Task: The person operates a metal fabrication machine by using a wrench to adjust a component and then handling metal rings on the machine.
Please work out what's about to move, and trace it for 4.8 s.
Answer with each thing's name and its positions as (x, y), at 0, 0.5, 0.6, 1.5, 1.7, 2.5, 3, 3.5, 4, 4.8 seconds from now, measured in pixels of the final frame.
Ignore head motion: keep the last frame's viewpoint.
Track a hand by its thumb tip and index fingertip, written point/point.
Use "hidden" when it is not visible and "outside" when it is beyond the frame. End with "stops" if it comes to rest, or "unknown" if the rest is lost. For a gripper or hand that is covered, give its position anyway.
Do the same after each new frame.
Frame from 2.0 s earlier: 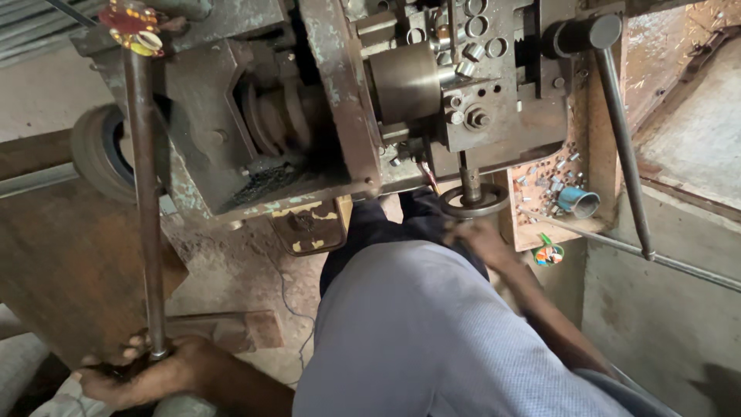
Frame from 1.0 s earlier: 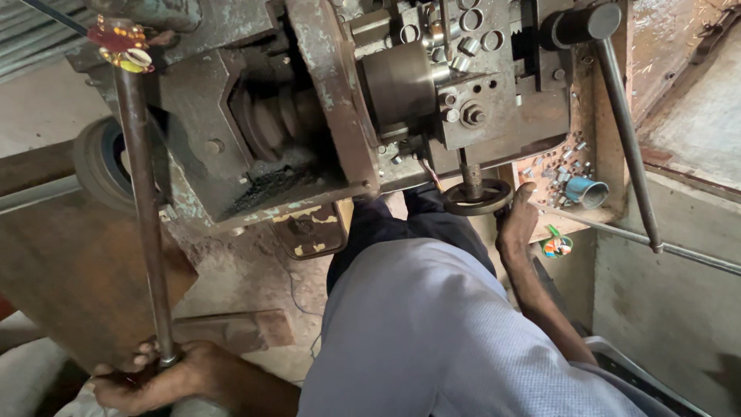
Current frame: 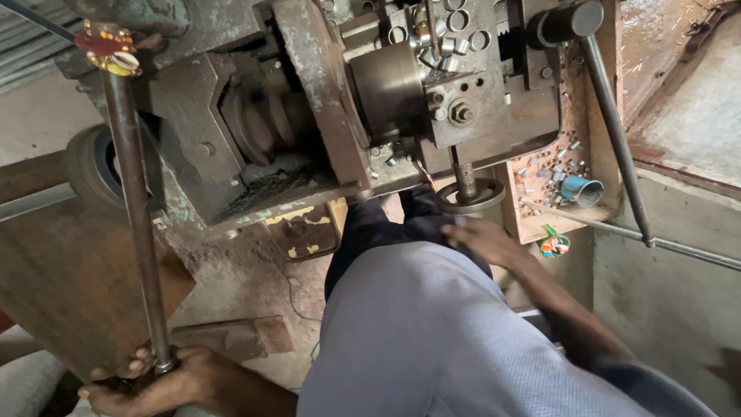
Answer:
left hand: (118, 375)/(94, 378) (85, 396)/(102, 373) (84, 395)/(107, 374) (100, 391)/(101, 370) (91, 396)/(99, 365) (127, 371)/(91, 387) (149, 360)/(107, 395) (86, 397)/(99, 371) (110, 391)/(92, 375) (129, 374)/(100, 372)
right hand: (457, 229)/(458, 236) (450, 223)/(452, 225) (465, 225)/(463, 229) (538, 188)/(500, 210) (542, 188)/(501, 212) (480, 201)/(480, 201) (453, 198)/(458, 191) (446, 216)/(449, 206) (528, 185)/(492, 200) (445, 204)/(448, 204)

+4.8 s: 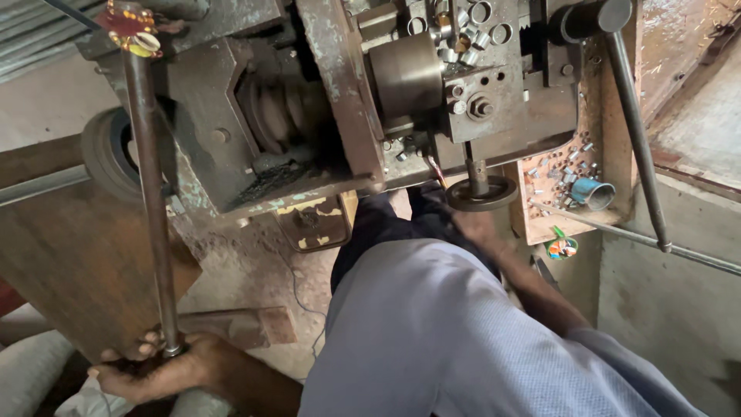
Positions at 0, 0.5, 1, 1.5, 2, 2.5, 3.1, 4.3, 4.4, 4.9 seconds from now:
left hand: (137, 362)/(109, 359) (157, 349)/(118, 376) (101, 383)/(108, 358) (105, 381)/(112, 358) (119, 375)/(107, 360) (97, 376)/(117, 359) (124, 376)/(125, 361) (109, 388)/(109, 359) (109, 386)/(108, 357) (93, 379)/(111, 359)
right hand: (454, 200)/(457, 201) (463, 202)/(469, 199) (489, 202)/(485, 200) (528, 185)/(497, 193) (540, 179)/(515, 214) (453, 196)/(454, 194) (471, 199)/(471, 193) (536, 183)/(504, 204) (538, 183)/(513, 212) (463, 205)/(467, 212)

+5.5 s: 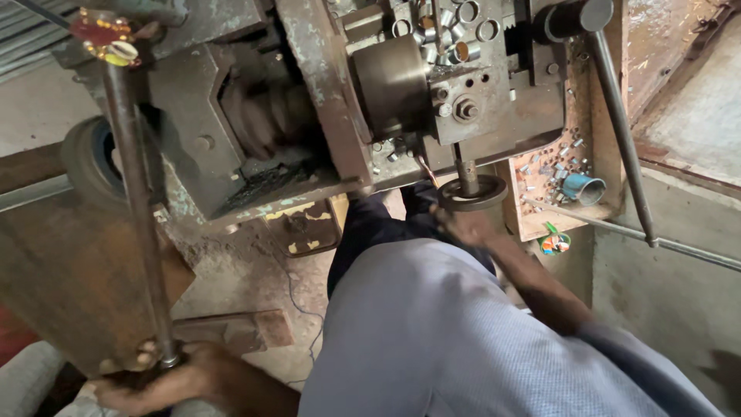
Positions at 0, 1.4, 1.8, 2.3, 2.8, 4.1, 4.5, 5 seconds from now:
left hand: (134, 362)/(100, 383) (97, 399)/(107, 371) (95, 397)/(105, 370) (94, 396)/(103, 370) (133, 378)/(109, 380) (95, 395)/(109, 367) stops
right hand: (444, 212)/(450, 217) (536, 183)/(510, 214) (534, 181)/(508, 215) (477, 206)/(476, 201) (464, 197)/(464, 196) (530, 181)/(507, 213) (528, 180)/(502, 211) (489, 202)/(483, 203)

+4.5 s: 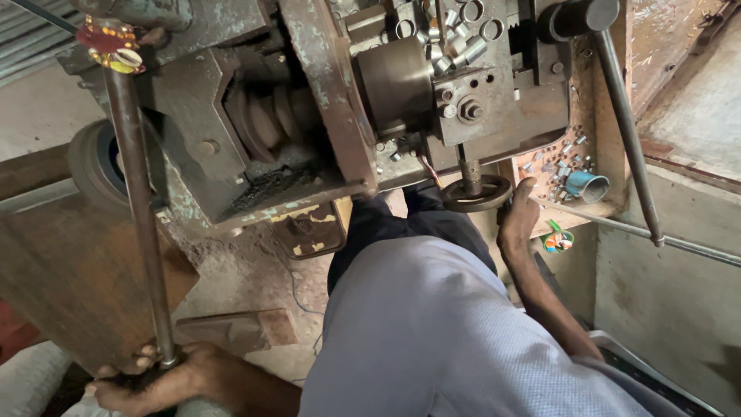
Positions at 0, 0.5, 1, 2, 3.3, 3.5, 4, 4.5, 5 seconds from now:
long steel lever with knob end: (144, 218) (141, 218) (143, 219) (194, 228) (192, 224) (192, 225) (215, 256) stops
dark metal handwheel: (476, 193) (476, 191) (468, 190) (484, 213) stops
small metal ring: hidden hidden hidden (485, 37) (565, 189) (521, 191) (465, 244) (455, 271) (434, 249)
left hand: (95, 392)/(109, 366) (91, 390)/(107, 367) (113, 383)/(122, 362) (224, 326)/(238, 311) (226, 329)/(241, 312) (227, 327)/(233, 314) (473, 325)/(443, 282) (464, 282)/(465, 252) (442, 266)/(438, 236)
right hand: (530, 182)/(504, 212) (491, 203)/(484, 204) (481, 211)/(467, 213) (487, 34)/(496, 18) (570, 187)/(557, 171) (528, 186)/(516, 173) (488, 239)/(487, 222) (518, 264)/(508, 248) (566, 159)/(566, 154)

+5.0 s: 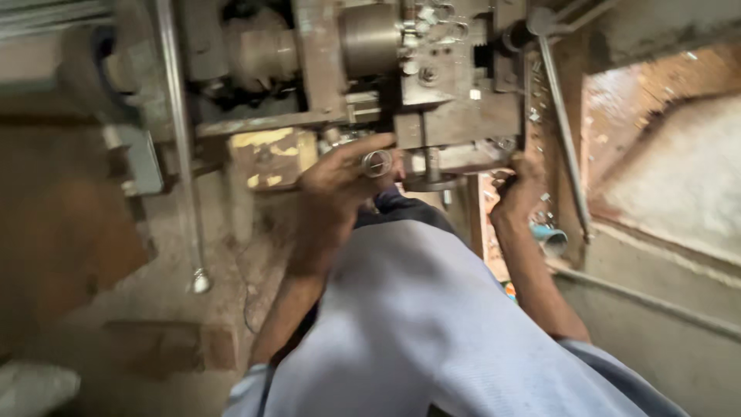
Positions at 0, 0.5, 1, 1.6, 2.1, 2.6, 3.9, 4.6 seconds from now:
small metal ring: (376, 163) (355, 200) (338, 219) (339, 240) (351, 233) (355, 266) (377, 210) (532, 210)
orange plastic handle: hidden hidden hidden hidden (482, 171) (464, 248) hidden (728, 379)
left hand: (382, 182)/(381, 152) (358, 212)/(346, 198) (345, 230)/(342, 220) (349, 246)/(343, 247) (361, 242)/(349, 238) (360, 276)/(353, 254) (370, 196)/(390, 191) (520, 218)/(530, 195)
right hand: (516, 159)/(515, 155) (459, 158)/(457, 150) (433, 146)/(428, 124) (441, 158)/(436, 144) (478, 183)/(491, 174) (461, 262)/(468, 253) (469, 283)/(469, 289) (705, 365)/(719, 378)

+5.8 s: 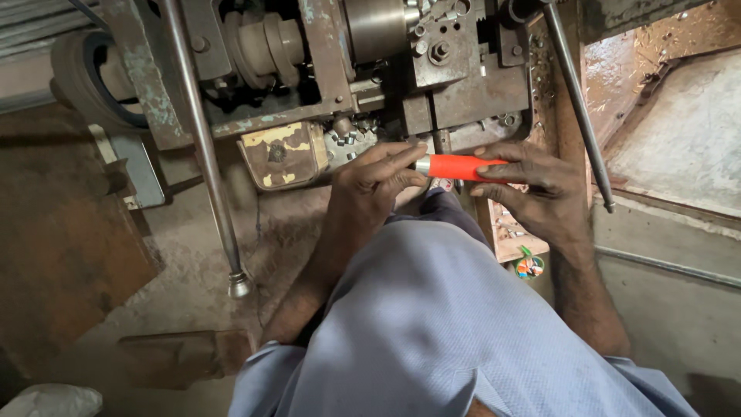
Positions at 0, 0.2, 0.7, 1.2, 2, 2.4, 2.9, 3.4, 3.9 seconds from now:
small metal ring: (423, 166) (415, 170) (411, 176) (410, 185) (450, 113) (500, 63) (479, 93) (493, 134) (499, 160)
orange plastic handle: (469, 168) (462, 173) (460, 180) (460, 188) (483, 144) (494, 108) (507, 99) (526, 128) (532, 153)
left hand: (422, 179)/(425, 146) (416, 182)/(416, 150) (411, 189)/(411, 160) (407, 208)/(411, 168) (448, 124)/(439, 88) (477, 86)/(484, 64) (515, 109)/(500, 63) (511, 148)/(496, 122) (516, 170)/(503, 146)
right hand: (479, 195)/(482, 169) (470, 197)/(474, 171) (453, 204)/(462, 174) (461, 191)/(464, 174) (503, 130)/(473, 141) (513, 111)/(469, 98) (503, 122)/(485, 106) (520, 148)/(512, 116) (529, 171)/(524, 140)

